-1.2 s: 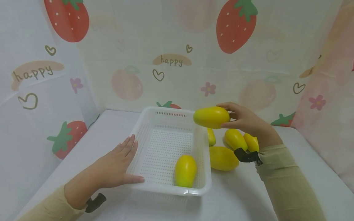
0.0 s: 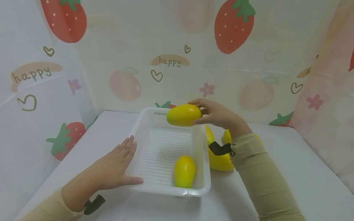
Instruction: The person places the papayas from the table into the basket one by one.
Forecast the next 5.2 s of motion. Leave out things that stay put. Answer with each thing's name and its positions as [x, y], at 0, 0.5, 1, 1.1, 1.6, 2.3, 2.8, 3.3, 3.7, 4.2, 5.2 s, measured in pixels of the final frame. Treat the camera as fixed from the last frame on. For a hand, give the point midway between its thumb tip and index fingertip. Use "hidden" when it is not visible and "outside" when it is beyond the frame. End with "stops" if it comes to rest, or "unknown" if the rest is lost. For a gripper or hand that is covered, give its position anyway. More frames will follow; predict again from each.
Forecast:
yellow papaya with green tip: [184, 115] [177, 122] [178, 150] stops
right hand: [187, 114] [179, 120] [182, 121] [182, 121] [186, 119] [207, 118] [223, 126] [227, 140] [226, 147] [223, 152] [220, 154]

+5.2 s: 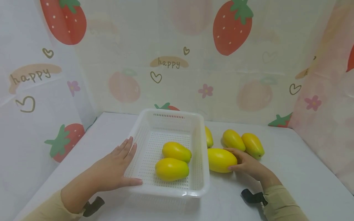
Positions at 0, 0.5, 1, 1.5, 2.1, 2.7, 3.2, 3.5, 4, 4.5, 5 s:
large yellow papaya: [221, 160] [222, 161] [225, 158] [228, 155] [234, 146] [233, 132] [224, 123] [217, 119] [203, 114] [192, 114] [184, 116]
right hand: [220, 155] [221, 155] [225, 153] [230, 150] [236, 142] [235, 130] [226, 121] [219, 117] [207, 112] [196, 112] [189, 114]

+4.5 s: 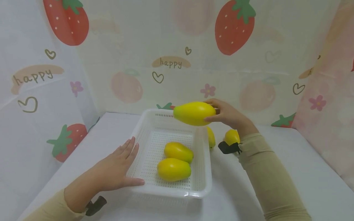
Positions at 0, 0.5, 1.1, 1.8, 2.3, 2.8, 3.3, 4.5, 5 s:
large yellow papaya: [195, 114] [187, 115] [181, 115] [177, 127] [164, 140] stops
right hand: [198, 112] [191, 114] [185, 114] [184, 116] [184, 116] [186, 115] [194, 113] [225, 114] [239, 123]

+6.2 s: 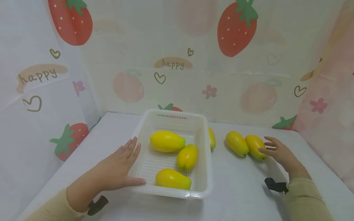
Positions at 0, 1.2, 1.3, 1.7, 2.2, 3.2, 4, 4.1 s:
yellow papaya with green tip: [257, 147] [258, 147] [258, 147] [259, 147] [261, 146] [262, 134] [257, 114] [255, 113]
right hand: [252, 140] [253, 146] [253, 146] [254, 145] [256, 143] [260, 131] [256, 113] [254, 112]

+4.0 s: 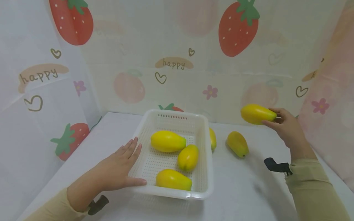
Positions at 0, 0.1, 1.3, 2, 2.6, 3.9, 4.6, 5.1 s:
yellow papaya with green tip: [258, 114] [257, 114] [211, 114] [182, 118] [165, 129] [166, 157] stops
right hand: [257, 113] [256, 113] [214, 113] [187, 116] [171, 125] [171, 130] [190, 121] [206, 115]

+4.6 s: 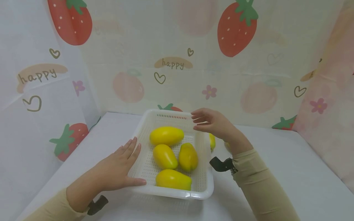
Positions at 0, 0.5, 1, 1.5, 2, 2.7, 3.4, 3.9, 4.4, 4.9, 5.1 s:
yellow papaya with green tip: [227, 146] [227, 146] [227, 146] [227, 146] [227, 146] [237, 143] [237, 142] [238, 139] [237, 130] [228, 118] [221, 114]
right hand: [189, 121] [205, 115] [219, 119] [229, 123] [238, 131] [233, 140] [234, 141] [237, 137] [238, 128] [229, 118] [223, 114]

